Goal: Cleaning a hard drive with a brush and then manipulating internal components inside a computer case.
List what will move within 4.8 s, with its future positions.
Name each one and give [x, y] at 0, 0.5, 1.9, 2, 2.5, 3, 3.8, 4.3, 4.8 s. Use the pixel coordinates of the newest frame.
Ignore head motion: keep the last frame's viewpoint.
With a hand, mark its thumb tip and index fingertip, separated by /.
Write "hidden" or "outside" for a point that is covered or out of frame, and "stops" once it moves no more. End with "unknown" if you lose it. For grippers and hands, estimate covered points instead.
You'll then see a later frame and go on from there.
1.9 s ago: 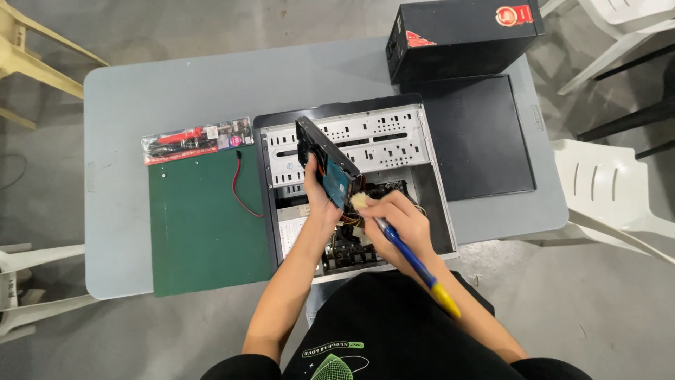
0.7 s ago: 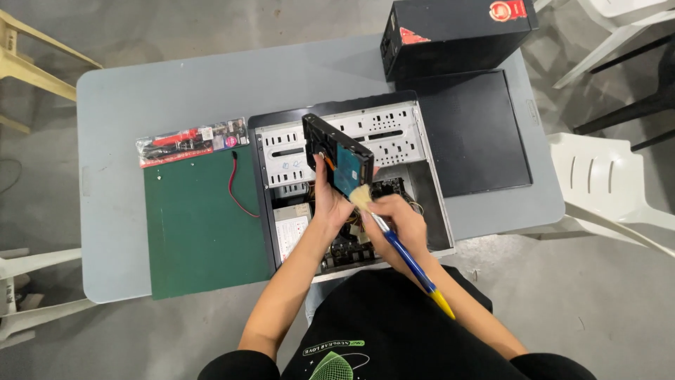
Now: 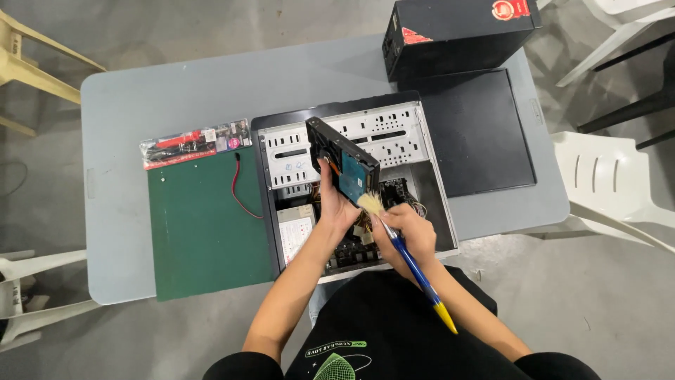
hard disk drive: [343, 164] [342, 161] [361, 155] [361, 156] [366, 155] [353, 174] [345, 198] [352, 203] [346, 200]
blue and yellow paintbrush: [407, 260] [416, 250] [423, 211] [427, 210] [417, 218] [469, 202] [423, 211] [418, 225] [393, 243]
left hand: [323, 156]/[356, 154] [321, 154]/[352, 154] [349, 173]/[379, 166] [353, 172]/[381, 163] [346, 171]/[366, 157] [332, 154]/[357, 160] [322, 187]/[375, 200] [328, 187]/[378, 206] [317, 212]/[360, 230]
right hand: [374, 217]/[378, 220] [374, 221]/[379, 223] [385, 190]/[385, 184] [401, 182]/[403, 183] [391, 193]/[395, 189] [435, 175]/[438, 171] [389, 188]/[393, 180] [370, 212]/[379, 211] [349, 233]/[354, 232]

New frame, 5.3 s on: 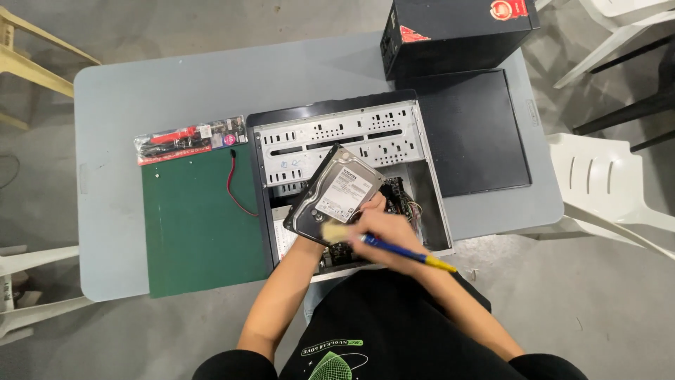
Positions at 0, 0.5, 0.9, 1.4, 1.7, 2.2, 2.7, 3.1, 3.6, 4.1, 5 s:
hard disk drive: [335, 195] [342, 199] [343, 202] [352, 199] [363, 205] [366, 207] [365, 201] [385, 196] [375, 180] [366, 173] [360, 171]
blue and yellow paintbrush: [387, 247] [389, 255] [422, 227] [420, 242] [439, 208] [442, 210] [415, 216] [422, 187] [472, 166] [395, 226] [392, 243]
left hand: [336, 191]/[376, 210] [345, 193]/[382, 212] [326, 187]/[374, 195] [375, 193]/[383, 203] [382, 186]/[383, 201] [382, 187]/[391, 197] [370, 161]/[381, 171] [359, 156]/[358, 165] [337, 149]/[385, 153] [328, 165]/[371, 172] [315, 171]/[340, 170]
right hand: [350, 241]/[355, 238] [357, 225]/[363, 227] [397, 195]/[400, 199] [363, 238]/[369, 232] [404, 181]/[409, 182] [411, 184]/[417, 186] [404, 213]/[397, 196] [401, 195]/[403, 209] [461, 163]/[444, 170] [367, 216]/[365, 212] [368, 234]/[362, 238]

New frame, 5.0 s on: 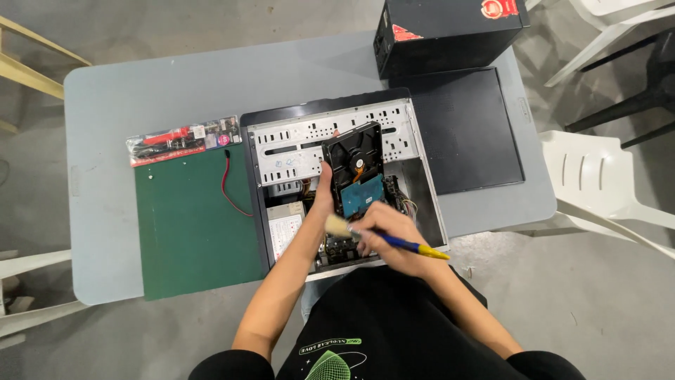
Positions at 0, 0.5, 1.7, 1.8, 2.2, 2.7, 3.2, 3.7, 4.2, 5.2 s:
hard disk drive: [355, 170] [360, 170] [372, 175] [372, 178] [377, 174] [361, 174] [368, 178] [366, 175] stops
blue and yellow paintbrush: [386, 239] [399, 244] [410, 230] [411, 223] [415, 222] [423, 202] [429, 200] [419, 198] [410, 214] [428, 208]
left hand: [310, 170]/[335, 169] [336, 178]/[344, 141] [345, 183]/[361, 147] [342, 183]/[356, 150] [349, 180]/[362, 147] [330, 167]/[349, 136] [348, 159]/[353, 138] [343, 172]/[375, 173] [333, 168]/[343, 134] [337, 177]/[354, 141]
right hand: [362, 230]/[356, 234] [370, 230]/[366, 232] [384, 211]/[374, 207] [387, 204]/[379, 198] [387, 202]/[379, 195] [403, 185]/[397, 188] [409, 189]/[402, 195] [396, 185]/[387, 185] [386, 198]/[377, 197] [402, 196]/[395, 196]

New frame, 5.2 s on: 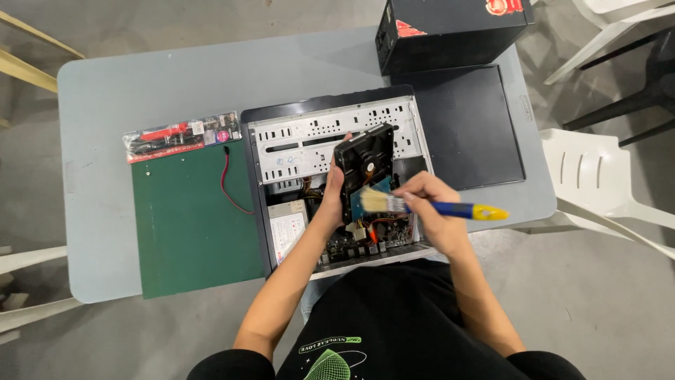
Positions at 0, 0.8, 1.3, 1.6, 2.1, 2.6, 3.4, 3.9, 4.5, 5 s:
hard disk drive: [365, 172] [354, 180] [414, 164] [451, 133] [422, 88] [417, 90] [424, 89] stops
blue and yellow paintbrush: [432, 207] [382, 227] [467, 204] [487, 171] [444, 121] [440, 120] [459, 112] [438, 146] [451, 151] [451, 151]
bundle of thin multicolored wires: hidden hidden hidden [403, 200] [403, 200] [403, 200] [403, 200] [403, 200] [413, 205] [418, 203]
left hand: [340, 175]/[357, 138] [338, 158]/[354, 151] [364, 189]/[368, 167] [384, 212]/[392, 201] [373, 214]/[376, 210] [381, 214]/[383, 211] [396, 211]/[395, 211] [403, 210]/[403, 208] [391, 192]/[395, 192] [408, 187]/[410, 187]
right hand: [406, 194]/[398, 195] [354, 216]/[367, 191] [454, 181]/[443, 190] [476, 150]/[476, 160] [434, 100]/[435, 110] [430, 100]/[428, 114] [446, 97]/[450, 109] [447, 145]/[447, 140] [455, 190]/[443, 177] [448, 189]/[440, 179]

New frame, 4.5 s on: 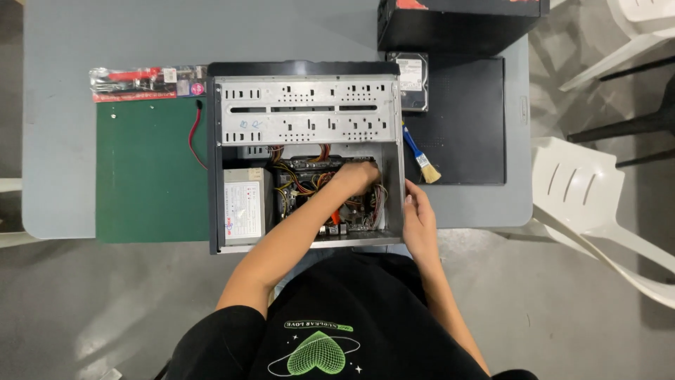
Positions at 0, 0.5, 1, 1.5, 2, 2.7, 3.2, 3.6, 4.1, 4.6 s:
bundle of thin multicolored wires: [379, 203] [379, 202] [380, 203] [380, 202] [379, 201] [378, 199] [377, 200] [376, 201] [381, 190] [386, 181]
left hand: [360, 185]/[364, 186] [374, 184]/[377, 184] [373, 186]/[377, 181] [372, 186]/[385, 175] [365, 189]/[375, 188] [367, 185]/[385, 173] [369, 191]/[383, 174] [368, 188]/[381, 181] [391, 177]/[395, 171] [387, 173]/[392, 161]

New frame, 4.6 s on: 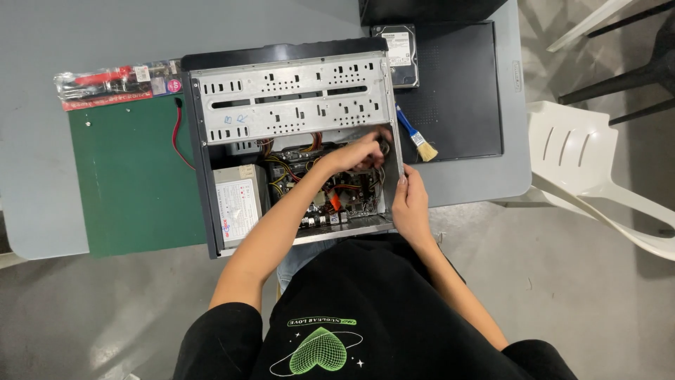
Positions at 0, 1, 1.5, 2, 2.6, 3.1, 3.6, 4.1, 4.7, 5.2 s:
left hand: [381, 155]/[386, 142] [367, 209]/[382, 195] [368, 206]/[384, 182] [369, 195]/[380, 175] [376, 183]/[379, 182] [372, 187]/[377, 184] [372, 188]/[377, 181] [375, 193]/[376, 183] [376, 197]/[375, 183] [377, 198]/[380, 178]

